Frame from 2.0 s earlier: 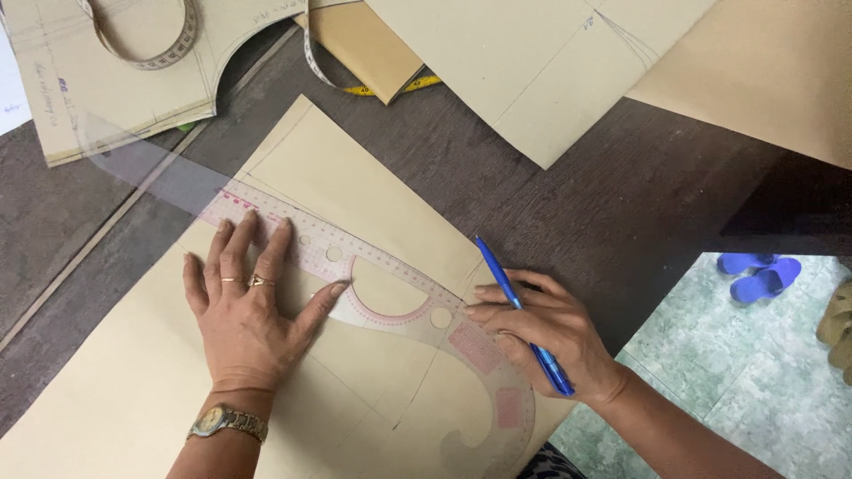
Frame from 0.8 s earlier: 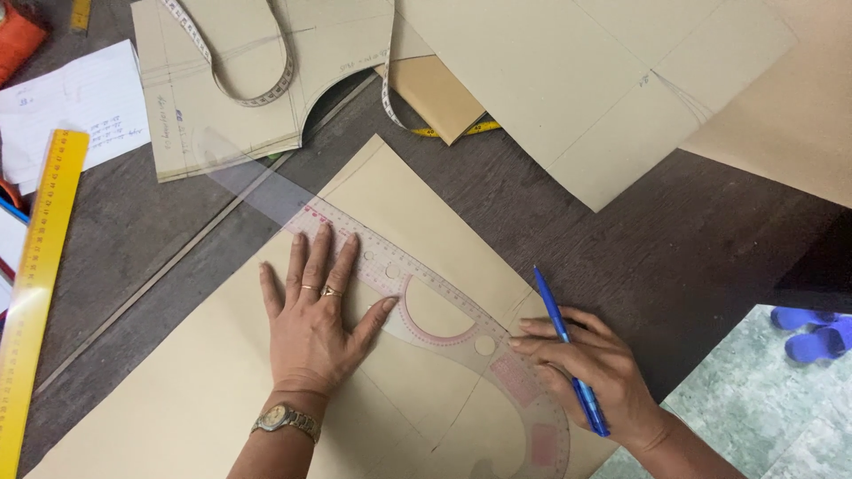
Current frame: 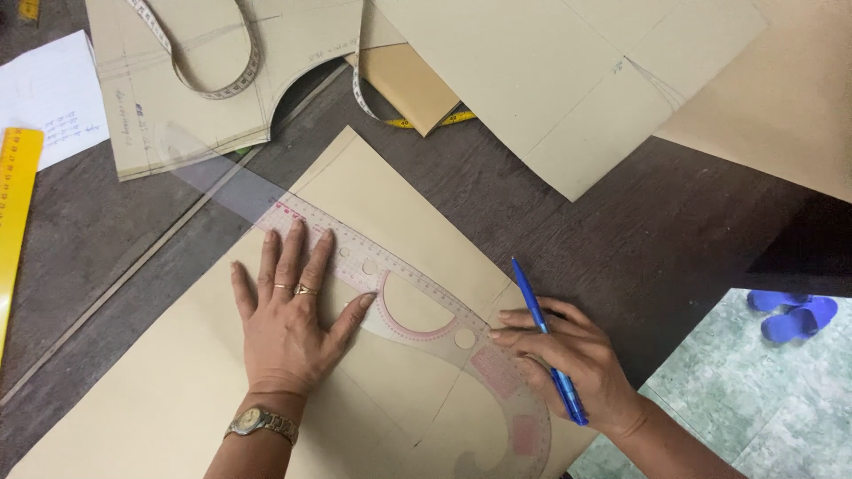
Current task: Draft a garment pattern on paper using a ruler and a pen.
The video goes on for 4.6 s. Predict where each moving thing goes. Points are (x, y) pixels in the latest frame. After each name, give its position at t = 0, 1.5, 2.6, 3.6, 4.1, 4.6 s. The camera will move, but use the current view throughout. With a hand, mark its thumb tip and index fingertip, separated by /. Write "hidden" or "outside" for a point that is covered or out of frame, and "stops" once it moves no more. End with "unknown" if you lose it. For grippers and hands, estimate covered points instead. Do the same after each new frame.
left hand: (369, 299)/(328, 234) (369, 300)/(328, 233) (370, 299)/(327, 232) (394, 272)/(317, 224) (433, 286)/(341, 232) (437, 294)/(327, 220)

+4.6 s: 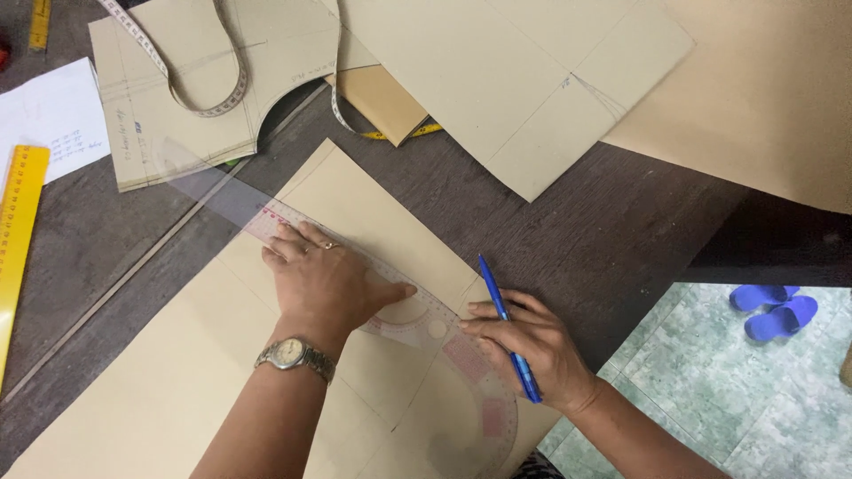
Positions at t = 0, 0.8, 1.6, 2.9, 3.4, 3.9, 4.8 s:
clear curved ruler with pink markings: (379, 273) (379, 273) (379, 273) (379, 273) (379, 273) (379, 273) (275, 332)
blue pen: (509, 327) (366, 203) (316, 206) (511, 350) (388, 250) (343, 204) (542, 247)
left hand: (413, 293)/(310, 226) (422, 297)/(305, 225) (420, 297)/(305, 228) (416, 293)/(307, 224) (418, 296)/(306, 229) (420, 302)/(306, 234) (266, 370)/(200, 330)
right hand: (479, 340)/(466, 328) (348, 184)/(319, 189) (293, 209)/(281, 206) (481, 347)/(459, 328) (359, 252)/(345, 245) (319, 211)/(299, 195) (525, 261)/(519, 246)

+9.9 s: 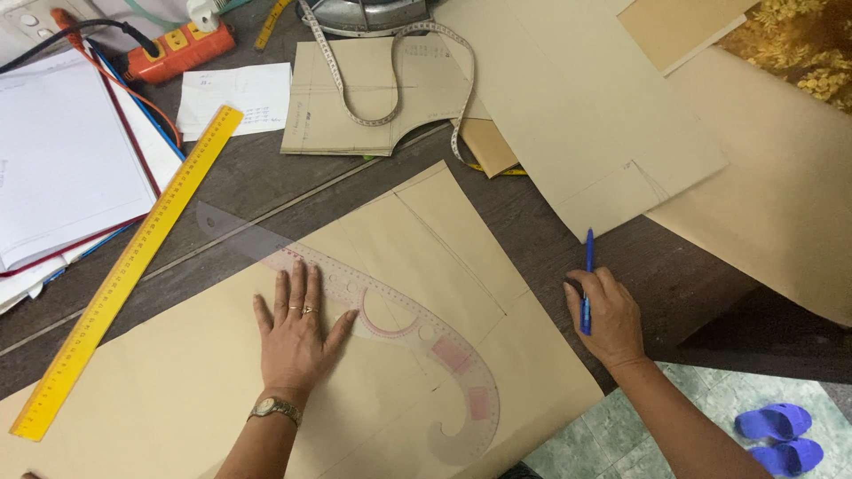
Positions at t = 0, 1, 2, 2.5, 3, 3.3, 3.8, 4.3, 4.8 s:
long yellow ruler: (133, 261) (133, 261) (133, 261) (132, 263) (136, 250) (161, 199) (177, 182) stops
left hand: (356, 312)/(317, 266) (356, 312)/(317, 266) (356, 312)/(317, 266) (146, 308)/(102, 280) (85, 287)/(87, 294) (142, 223)/(115, 224) (220, 425)/(233, 377) unknown

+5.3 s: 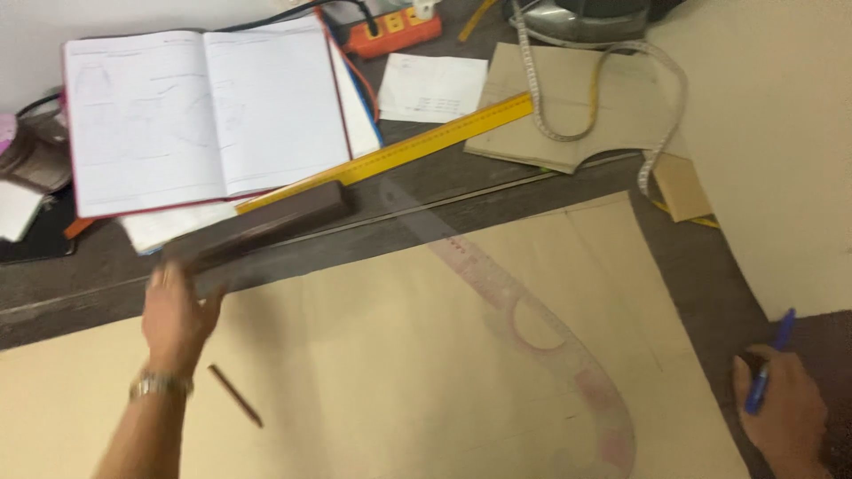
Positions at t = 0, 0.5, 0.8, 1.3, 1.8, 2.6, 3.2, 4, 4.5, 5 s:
clear curved ruler with pink markings: (515, 295) (515, 295) (515, 295) (518, 299) (526, 296) (666, 304) (673, 304) (797, 276) (735, 301) (785, 273)
blue pen: (769, 362) (767, 359) (766, 360) (789, 360) (596, 328) (709, 334) (714, 324) outside (808, 342) (812, 307)
short brown pencil: (236, 395) (260, 333) (337, 189) (340, 156) (340, 156) (340, 156) (340, 156) hidden hidden hidden
large tan pattern paper sheet: (379, 366) (379, 366) (379, 366) (379, 366) (379, 366) (360, 386) (362, 381) hidden hidden (368, 206)
left hand: (229, 288)/(196, 273) (266, 342)/(262, 347) (329, 203)/(318, 200) (441, 257)/(445, 222) (463, 262)/(457, 246) (286, 305)/(256, 263) (283, 303)/(259, 278) unknown
right hand: (735, 360)/(752, 355) (732, 360)/(748, 347) (732, 364)/(747, 349) (763, 353)/(757, 343) (553, 349)/(578, 311) (655, 339)/(695, 327) (658, 330)/(699, 318) (814, 298)/(824, 302) (775, 318)/(768, 322) (778, 306)/(796, 286)

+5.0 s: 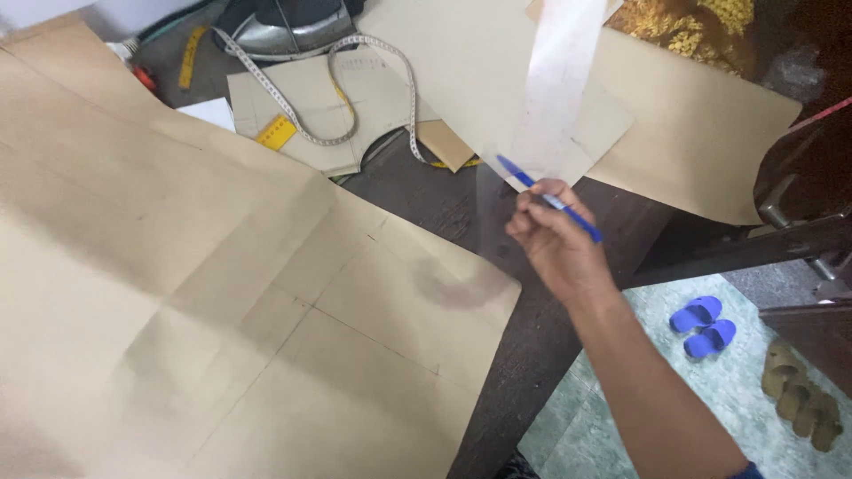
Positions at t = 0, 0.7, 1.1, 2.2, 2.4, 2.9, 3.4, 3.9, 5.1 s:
clear curved ruler with pink markings: (530, 180) (512, 208) (416, 237) (460, 312) (466, 312) (467, 312) (468, 314) (460, 316) (459, 307)
blue pen: (549, 198) (499, 241) (542, 326) (496, 317) (501, 314) (499, 311) (524, 310) (542, 297) (541, 294)
large tan pattern paper sheet: (180, 299) (161, 369) (199, 346) stops
left hand: (88, 329)/(63, 283) (421, 341)/(416, 317) (351, 296)/(368, 278) (391, 282)/(368, 250) (401, 282)/(373, 249) (403, 282)/(375, 249) (407, 286)/(397, 260) (422, 299)/(393, 264) (416, 292)/(408, 262)
right hand: (532, 209)/(534, 188) (494, 258)/(502, 254) (529, 324)/(515, 337) (474, 350)/(472, 321) (480, 346)/(475, 315) (481, 346)/(476, 316) (504, 334)/(496, 306) (526, 305)/(513, 300) (526, 306)/(511, 299)

